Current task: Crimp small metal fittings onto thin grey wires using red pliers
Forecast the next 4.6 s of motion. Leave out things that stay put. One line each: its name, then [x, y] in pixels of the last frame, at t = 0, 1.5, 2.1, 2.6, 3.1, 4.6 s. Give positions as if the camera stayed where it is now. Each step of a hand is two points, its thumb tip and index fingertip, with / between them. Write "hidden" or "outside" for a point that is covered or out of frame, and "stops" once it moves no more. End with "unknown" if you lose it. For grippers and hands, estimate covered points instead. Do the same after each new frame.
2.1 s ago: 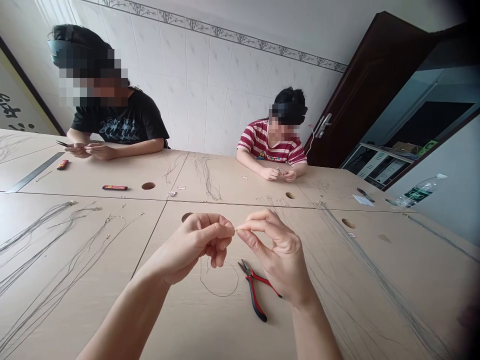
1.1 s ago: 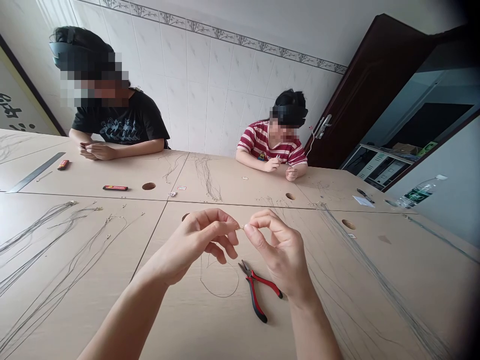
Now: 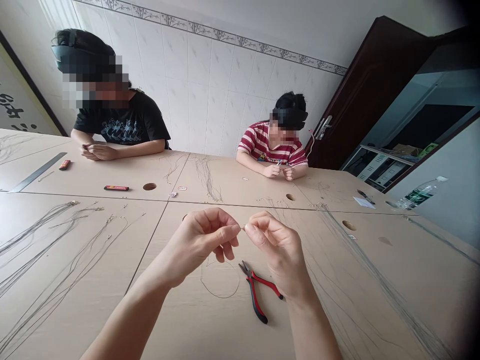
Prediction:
left hand: [242, 226]/[237, 237] [235, 221]/[231, 240] [236, 225]/[234, 237] [237, 229]/[225, 243] [234, 227]/[227, 240] [238, 227]/[231, 241]
right hand: [247, 224]/[248, 238] [246, 229]/[248, 240] [243, 230]/[245, 241] [244, 234]/[238, 241] [243, 234]/[241, 240] [246, 234]/[244, 234]

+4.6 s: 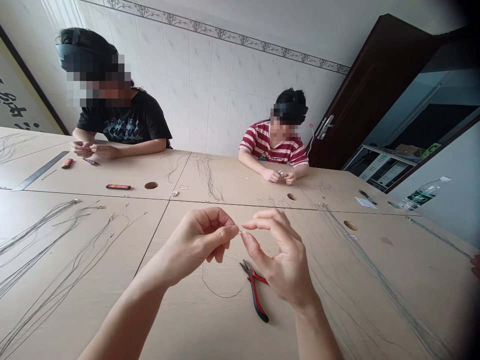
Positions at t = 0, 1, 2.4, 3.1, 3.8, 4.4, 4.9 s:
left hand: [240, 225]/[233, 239] [238, 228]/[232, 242] [238, 229]/[240, 237] [238, 229]/[237, 239] [238, 227]/[236, 240] [238, 224]/[237, 236] [235, 228]/[242, 233]
right hand: [247, 232]/[246, 233] [254, 226]/[247, 227] [246, 231]/[247, 241] [247, 232]/[247, 243] [244, 233]/[243, 241] [245, 232]/[244, 241] [246, 230]/[247, 241]

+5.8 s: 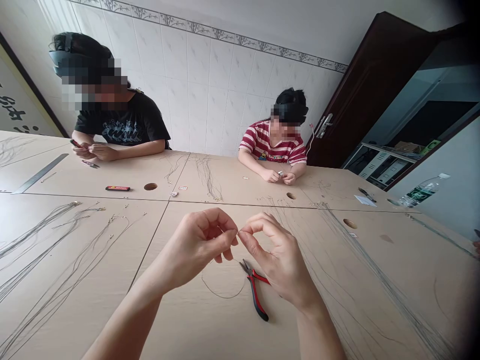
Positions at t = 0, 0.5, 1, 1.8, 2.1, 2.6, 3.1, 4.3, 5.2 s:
thin grey wire with small metal fitting: [203, 274] [202, 273] [202, 274] [245, 220] [223, 199] [211, 195] [190, 233] [223, 214] [201, 216]
left hand: [237, 234]/[237, 241] [237, 231]/[235, 239] [233, 225]/[240, 232] [222, 244]/[247, 297] [182, 183]/[198, 221] [138, 175]/[139, 153] [154, 182]/[164, 160] [227, 224]/[244, 266] [168, 175]/[187, 170]
right hand: [242, 233]/[245, 245] [241, 231]/[243, 241] [244, 230]/[247, 240] [258, 212]/[258, 222] [248, 207]/[246, 216] [252, 208]/[248, 216] [236, 224]/[234, 234] [248, 179]/[247, 186] [224, 218]/[221, 226]

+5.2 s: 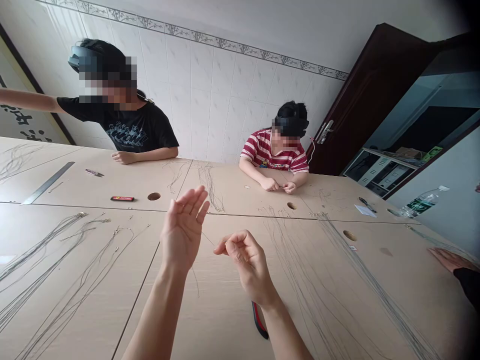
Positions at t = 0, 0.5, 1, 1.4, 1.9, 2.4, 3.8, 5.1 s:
thin grey wire with small metal fitting: [207, 240] [233, 228] [239, 232] [238, 233] [231, 256] [226, 262] [216, 241] [228, 235]
left hand: [175, 197]/[194, 193] [235, 218]/[237, 241] [238, 225]/[234, 238] [237, 227]/[231, 238] [246, 241]/[232, 266] [241, 239]/[242, 261] [171, 285]/[221, 300] [231, 237]/[237, 244]
right hand: [229, 243]/[226, 249] [244, 231]/[241, 235] [245, 231]/[242, 237] [244, 232]/[241, 238] [248, 232]/[244, 237] [250, 234]/[247, 239] [250, 236]/[246, 241] [244, 235]/[241, 243]

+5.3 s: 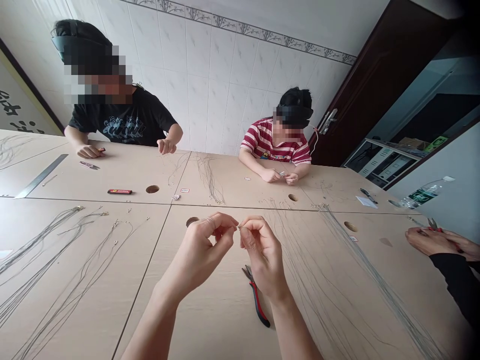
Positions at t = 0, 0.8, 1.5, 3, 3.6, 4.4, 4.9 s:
thin grey wire with small metal fitting: [229, 229] [211, 228] [209, 227] [209, 227] [211, 234] [211, 240] [212, 242]
left hand: [230, 230]/[236, 237] [227, 232]/[229, 243] [228, 230]/[229, 242] [227, 231]/[226, 244] [228, 230]/[227, 244] [230, 235]/[234, 241] [229, 235]/[232, 243]

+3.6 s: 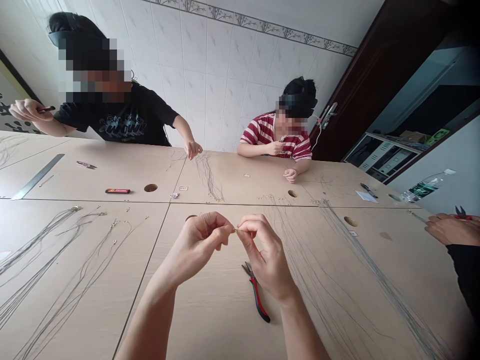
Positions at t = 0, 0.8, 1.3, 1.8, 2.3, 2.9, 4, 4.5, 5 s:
thin grey wire with small metal fitting: [209, 232] [210, 238] [210, 240] [210, 240] [211, 243] [213, 254] [214, 240] [215, 241] [228, 234]
left hand: [227, 228]/[226, 242] [228, 233]/[232, 239] [228, 233]/[230, 241] [227, 234]/[228, 243] [224, 231]/[227, 243] [225, 232]/[224, 245] [230, 235]/[235, 237] [230, 234]/[233, 241] [228, 229]/[231, 244]

